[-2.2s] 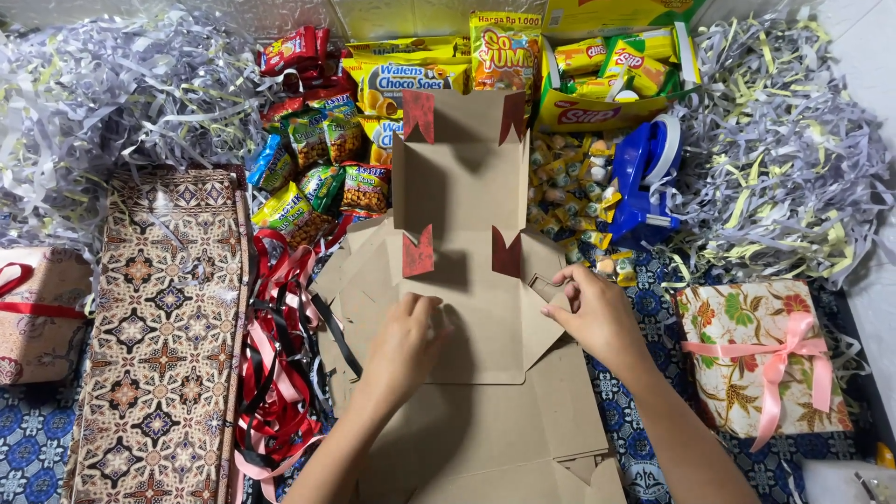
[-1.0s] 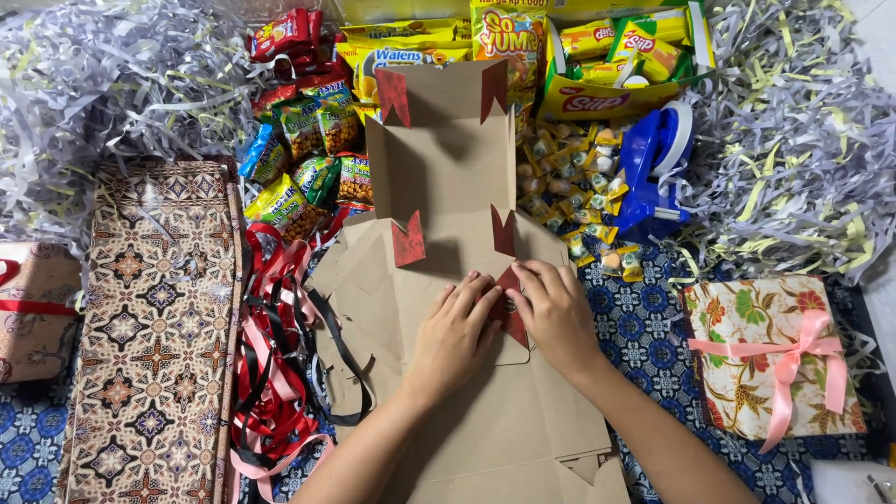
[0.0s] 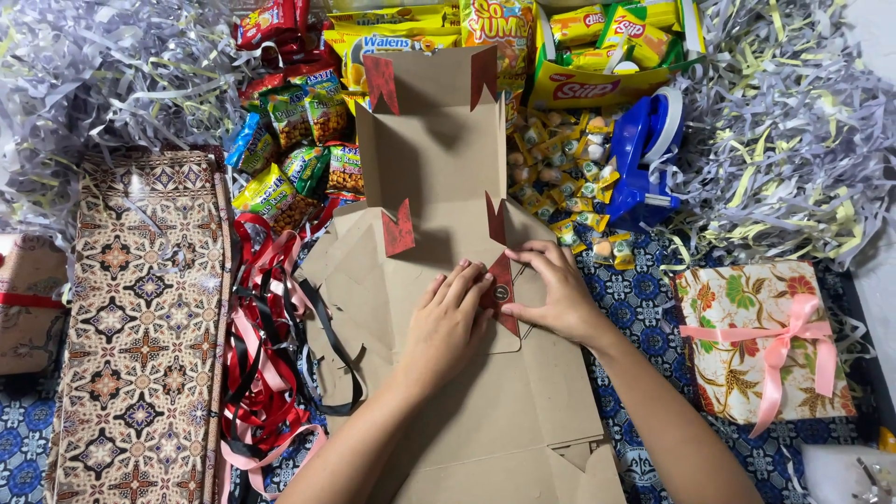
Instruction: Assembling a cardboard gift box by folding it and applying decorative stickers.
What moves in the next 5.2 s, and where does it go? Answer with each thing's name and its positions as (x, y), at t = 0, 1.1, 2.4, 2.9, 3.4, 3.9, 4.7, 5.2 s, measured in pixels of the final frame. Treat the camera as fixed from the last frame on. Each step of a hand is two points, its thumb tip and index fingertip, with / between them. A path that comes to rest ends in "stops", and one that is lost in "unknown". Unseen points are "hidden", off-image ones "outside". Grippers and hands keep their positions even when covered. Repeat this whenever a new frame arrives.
right hand: (503, 313)/(508, 256) (507, 341)/(508, 267) (505, 260)/(522, 256) (512, 274)/(524, 269) (511, 290)/(521, 284) (507, 293)/(519, 285) (507, 325)/(519, 289) (507, 332)/(520, 290)

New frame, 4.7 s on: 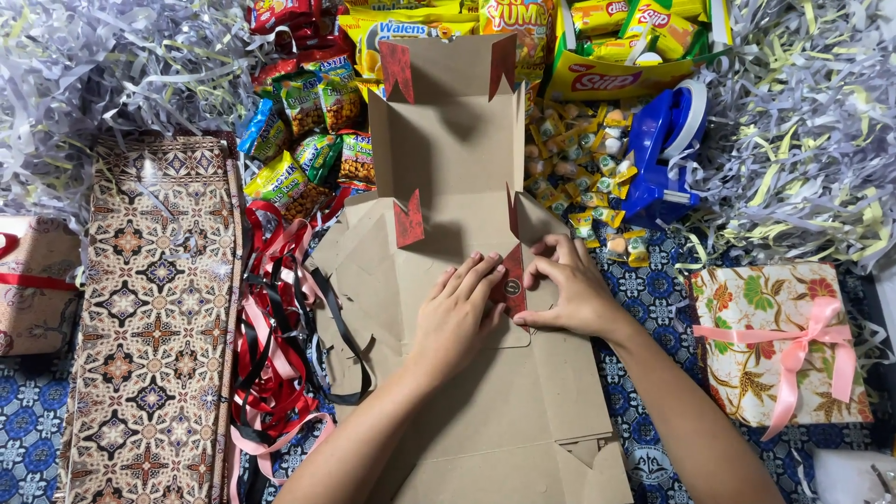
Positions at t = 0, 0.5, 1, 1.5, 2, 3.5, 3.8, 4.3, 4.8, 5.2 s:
left hand: (503, 307)/(501, 269) (504, 307)/(501, 270) (503, 307)/(502, 270) (502, 307)/(501, 270) (502, 304)/(502, 266) (423, 269)/(412, 243) (380, 283)/(350, 257) (436, 291)/(433, 262) (444, 286)/(440, 281) (436, 290)/(433, 272)
right hand: (518, 321)/(531, 286) (518, 328)/(532, 287) (519, 257)/(535, 261) (518, 262)/(538, 261) (516, 279)/(533, 263) (515, 332)/(515, 252) (520, 318)/(517, 247) (527, 301)/(521, 246) (500, 307)/(495, 259) (469, 315)/(450, 282)

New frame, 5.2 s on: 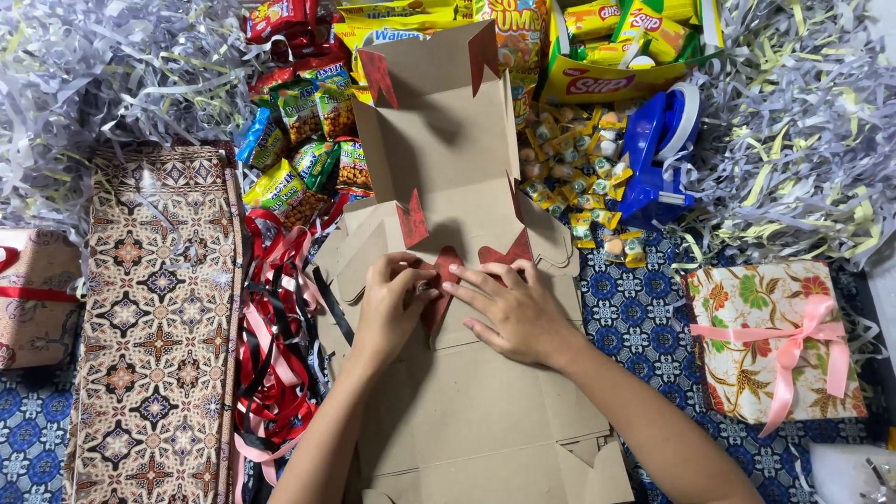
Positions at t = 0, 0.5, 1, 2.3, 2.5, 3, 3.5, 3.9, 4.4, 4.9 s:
left hand: (435, 294)/(431, 276) (450, 303)/(411, 267) (426, 331)/(426, 299) (420, 323)/(420, 310) (423, 326)/(421, 304) (429, 314)/(418, 305) (428, 323)/(416, 275) (423, 325)/(409, 276) (425, 283)/(415, 271) (424, 294)/(412, 265)

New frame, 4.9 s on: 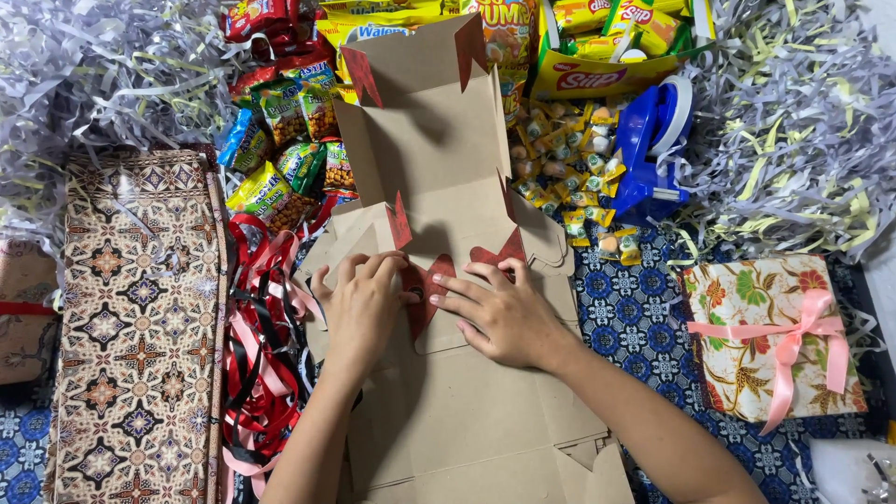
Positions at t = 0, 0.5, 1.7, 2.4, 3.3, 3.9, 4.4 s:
left hand: (415, 298)/(402, 268) (411, 308)/(409, 282) (417, 340)/(408, 282) (395, 263)/(401, 260) (407, 276)/(403, 263) (410, 299)/(406, 269) (418, 307)/(409, 266)

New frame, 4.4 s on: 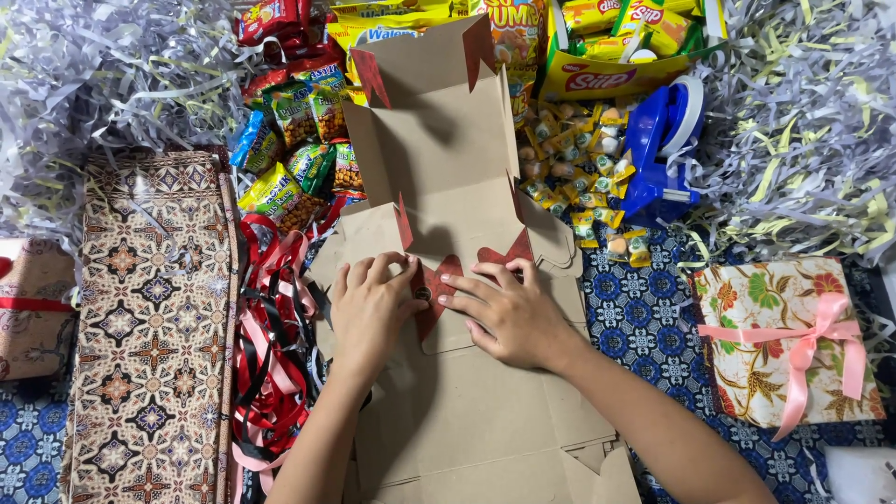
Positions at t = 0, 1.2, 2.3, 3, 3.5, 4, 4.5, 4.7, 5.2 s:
left hand: (426, 307)/(417, 266) (434, 342)/(412, 264) (433, 344)/(412, 264) (427, 311)/(406, 240) (406, 299)/(389, 262) (407, 295)/(423, 238) (455, 303)/(415, 242) (474, 346)/(442, 255) (462, 325)/(440, 262)
right hand: (472, 323)/(449, 302) (472, 323)/(450, 304) (473, 322)/(451, 303) (512, 287)/(473, 283) (547, 249)/(521, 239) (531, 261)/(509, 228) (489, 322)/(483, 273) (491, 342)/(476, 278) (486, 324)/(483, 302)

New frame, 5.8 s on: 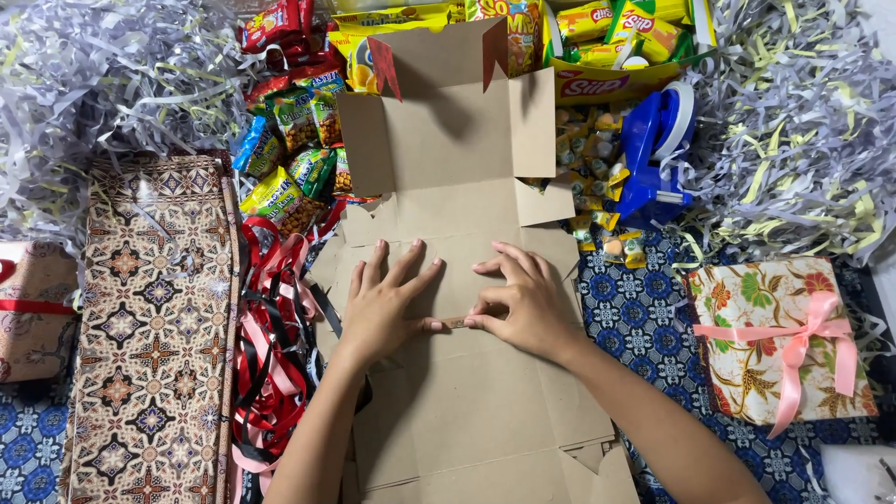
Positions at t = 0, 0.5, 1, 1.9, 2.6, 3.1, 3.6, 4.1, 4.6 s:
brown cardboard gift box with red tabs: (454, 189) (452, 187) (453, 189) (455, 189) (454, 189) (455, 188) (455, 189) (473, 203) (456, 210)
left hand: (447, 331)/(439, 263) (437, 332)/(435, 269) (458, 327)/(437, 271) (458, 329)/(437, 270) (456, 330)/(437, 269) (442, 335)/(438, 270) (447, 342)/(448, 310) (439, 287)/(436, 285) (414, 217)/(406, 221)
right hand: (471, 325)/(485, 317) (468, 326)/(481, 314) (466, 326)/(476, 305) (470, 334)/(475, 307) (506, 333)/(484, 303) (501, 334)/(503, 315) (498, 328)/(500, 305) (506, 280)/(499, 268) (487, 202)/(500, 208)

